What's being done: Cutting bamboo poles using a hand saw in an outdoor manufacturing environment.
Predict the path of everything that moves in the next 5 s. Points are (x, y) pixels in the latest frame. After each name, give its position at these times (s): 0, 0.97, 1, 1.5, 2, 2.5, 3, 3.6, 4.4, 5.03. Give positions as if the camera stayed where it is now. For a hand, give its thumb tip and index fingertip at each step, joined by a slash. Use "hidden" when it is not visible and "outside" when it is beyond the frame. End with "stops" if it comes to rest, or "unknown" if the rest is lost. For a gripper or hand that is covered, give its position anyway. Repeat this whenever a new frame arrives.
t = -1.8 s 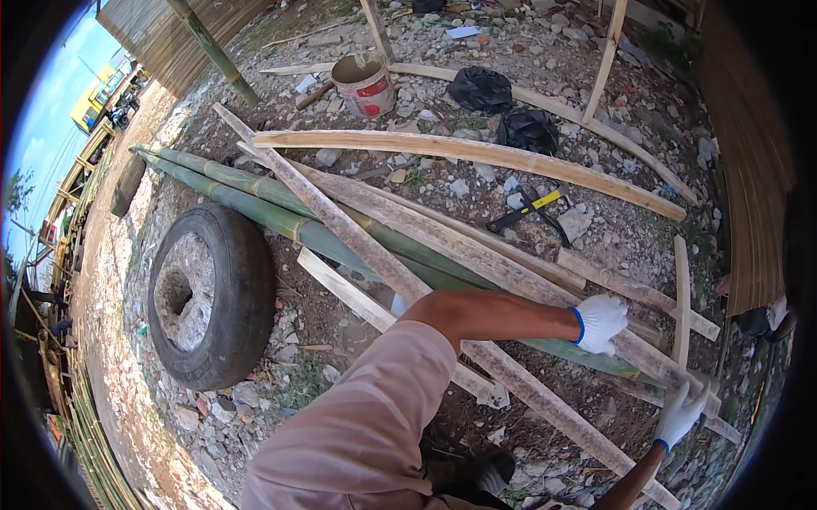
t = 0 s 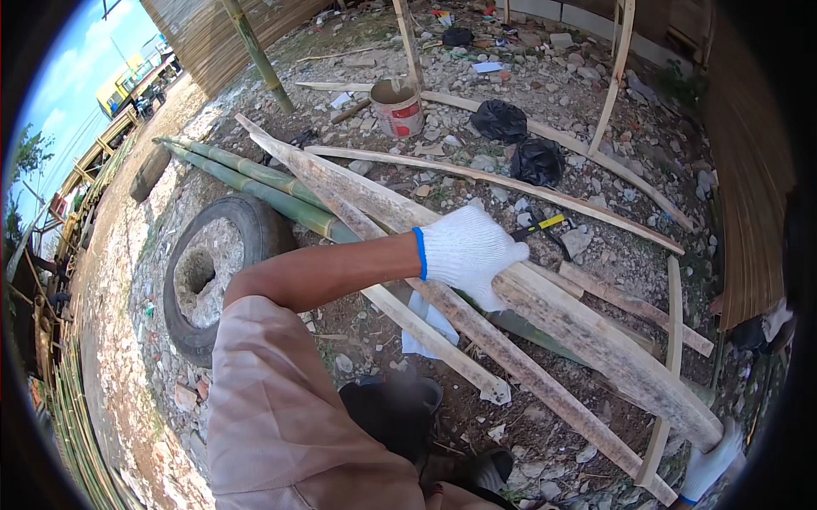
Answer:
long weathered wooden plank: (511, 278) (492, 274) (492, 273) (504, 295) (460, 277) (443, 268) (451, 273) (476, 295) (435, 259) (406, 242)
short pale wooden plank: (673, 357) (673, 340) (673, 342) (730, 400) (590, 337) (572, 323) (585, 336) (586, 339) (577, 359) (576, 355)
left hand: (495, 306)/(500, 259) (370, 240)/(380, 211) (371, 239)/(381, 211) (375, 246)/(389, 218) (381, 205)/(384, 198) (437, 242)/(436, 228) (433, 234)/(433, 211) (451, 257)/(450, 239) (442, 276)/(450, 246) (438, 278)/(458, 247)
right hand: (697, 434)/(722, 411) (658, 397)/(674, 407) (655, 402)/(668, 412) (682, 463)/(694, 472) (634, 400)/(661, 376) (625, 380)/(643, 359) (667, 400)/(679, 406) (677, 391)/(678, 399) (669, 413)/(661, 426) (666, 416)/(658, 427)

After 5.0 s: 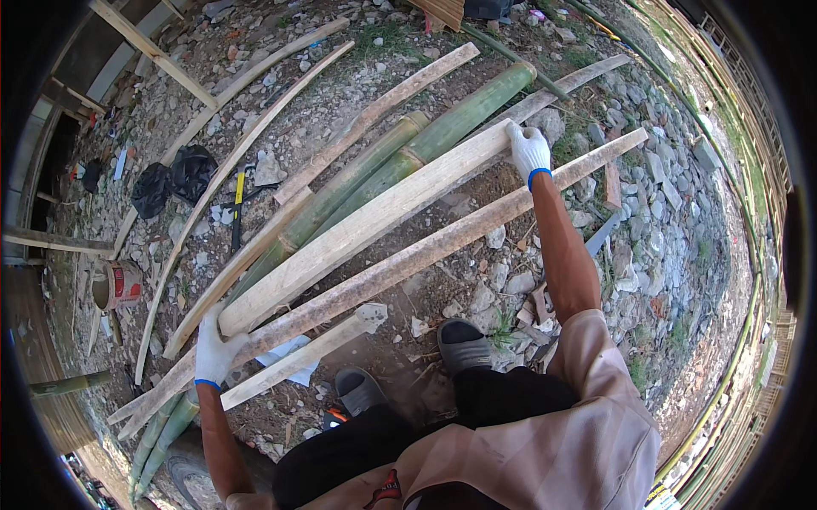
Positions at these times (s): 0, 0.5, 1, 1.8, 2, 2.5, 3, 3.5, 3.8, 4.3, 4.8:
long weathered wooden plank: (189, 374) (185, 373) (197, 362) (195, 358) (202, 354) (213, 344) (211, 349) stops
short pale wooden plank: (364, 223) (356, 218) (350, 190) (354, 191) (357, 196) (324, 211) (320, 219) stops
hand saw with wooden handle: (596, 242) (596, 242) (596, 242) (596, 242) (596, 242) (596, 242) (582, 259) (599, 243) (586, 251) (638, 188) (205, 56)
left hand: (243, 337)/(221, 306) (243, 334)/(223, 309) (248, 319)/(224, 298) (252, 317)/(230, 296) (258, 316)/(233, 295) (267, 310)/(239, 286) (262, 315)/(237, 284) (262, 313)/(237, 294) (262, 315)/(238, 294) (262, 319)/(239, 297) (247, 296)/(252, 293)
right hand: (508, 124)/(519, 134) (504, 111)/(508, 115) (481, 83)/(487, 88) (489, 85)/(490, 94) (496, 86)/(499, 91) (533, 123)/(544, 123) (528, 272)/(541, 260) (535, 259)/(552, 252) (560, 276)/(576, 273) (619, 214)/(617, 217) (205, 271)/(245, 230)

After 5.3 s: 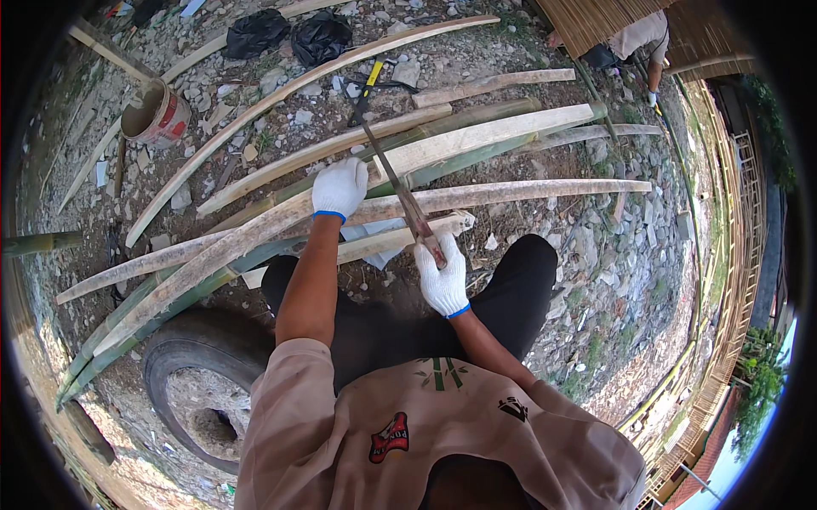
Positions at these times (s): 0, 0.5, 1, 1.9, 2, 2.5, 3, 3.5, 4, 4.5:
hand saw with wooden handle: (401, 191) (409, 211) (407, 207) (413, 216) (408, 198) (404, 193) (415, 212) (408, 201) (390, 168) (389, 168)
right hand: (420, 245)/(422, 237) (411, 258)/(418, 250) (411, 258)/(416, 256) (413, 253)/(413, 254) (411, 244)/(409, 242) (412, 239)/(410, 242) (411, 251)/(409, 252) (413, 244)/(411, 240) (405, 217)/(405, 220) (406, 216)/(404, 220)

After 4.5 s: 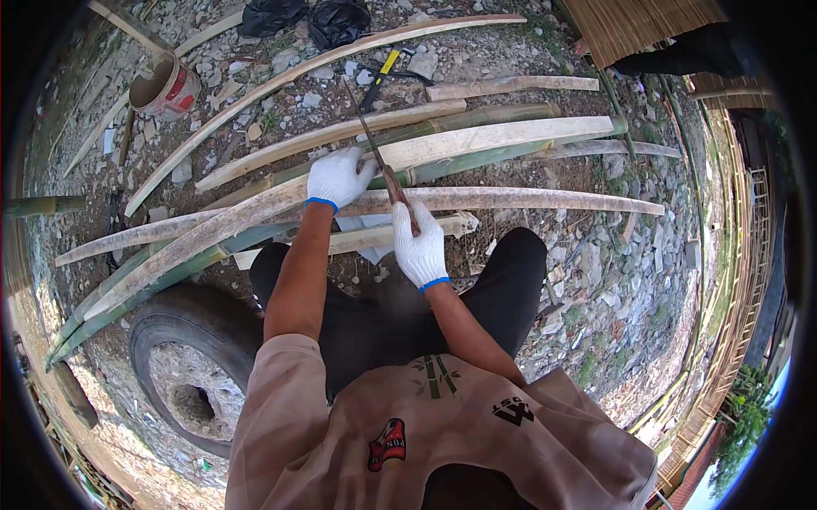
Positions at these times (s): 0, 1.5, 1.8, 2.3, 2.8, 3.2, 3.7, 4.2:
long weathered wooden plank: (287, 196) (290, 192) (286, 182) (282, 190) (287, 181) (285, 179) (284, 184) (313, 180)
hand saw with wooden handle: (380, 161) (392, 179) (407, 178) (391, 169) (381, 137) stops
left hand: (371, 163)/(355, 162) (382, 154)/(367, 156) (388, 153)/(375, 156) (386, 155)/(373, 157) (388, 152)/(374, 154) (387, 150)/(375, 152) (382, 155)/(371, 156) (193, 104)/(186, 96)
right hand: (400, 213)/(399, 217) (427, 213)/(423, 215) (434, 215)/(431, 221) (423, 202)/(424, 198) (418, 187)/(419, 188) (418, 179)/(416, 185) (411, 175)/(418, 158) (403, 190)/(411, 165)

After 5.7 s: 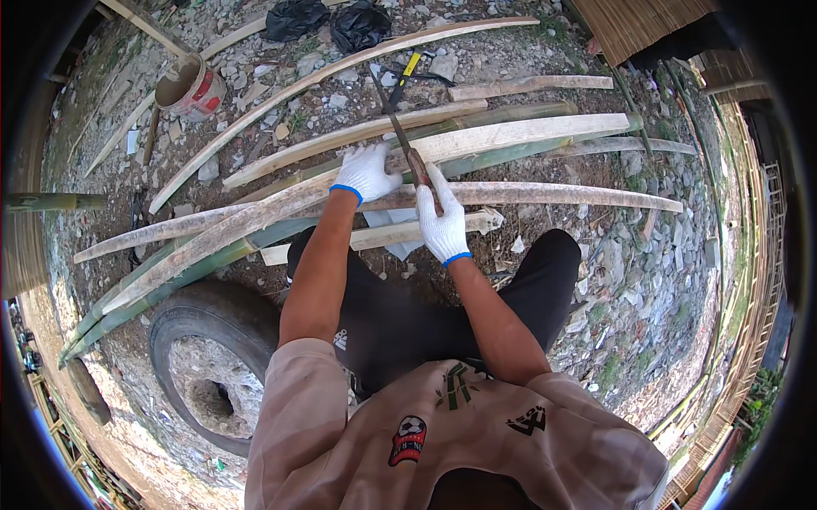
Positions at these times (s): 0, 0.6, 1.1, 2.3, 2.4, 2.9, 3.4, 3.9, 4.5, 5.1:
hand saw with wooden handle: (405, 143) (411, 169) (409, 163) (416, 183) (407, 144) (410, 139) (404, 127) (402, 133) (402, 132) (402, 148)
right hand: (422, 189)/(430, 167) (434, 225)/(441, 199) (432, 210)/(439, 190) (440, 235)/(446, 212) (425, 181)/(431, 166) (429, 168)/(434, 156) (418, 150)/(425, 142) (411, 167)/(418, 155) (420, 164)/(425, 154) (428, 186)/(433, 169)

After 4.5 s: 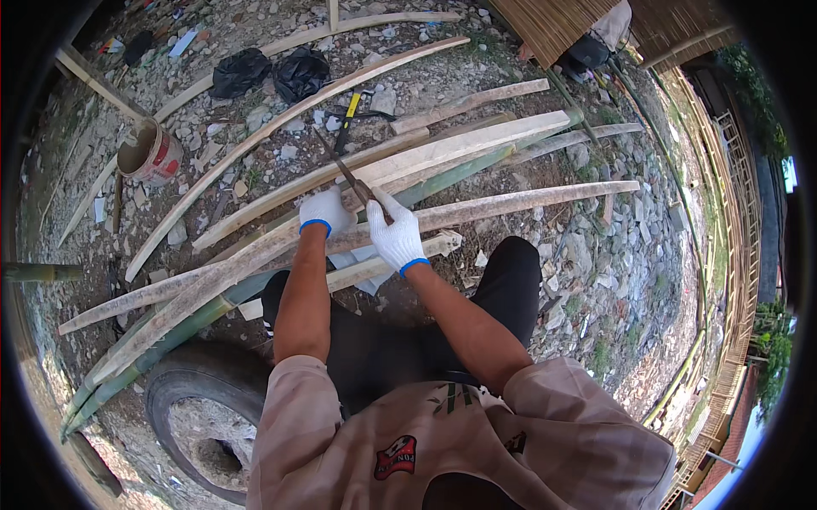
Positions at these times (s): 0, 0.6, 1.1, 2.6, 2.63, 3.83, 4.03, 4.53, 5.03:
hand saw with wooden handle: (350, 176) (353, 191) (358, 201) (376, 226) (374, 222) (343, 174) (376, 226) (379, 222) (338, 164)
right hand: (371, 203)/(375, 192) (382, 223)/(385, 205) (386, 231)/(389, 214) (407, 260)/(406, 243) (406, 257)/(406, 240) (371, 204)/(375, 193) (410, 263)/(411, 242) (412, 264)/(414, 246) (365, 186)/(370, 178)

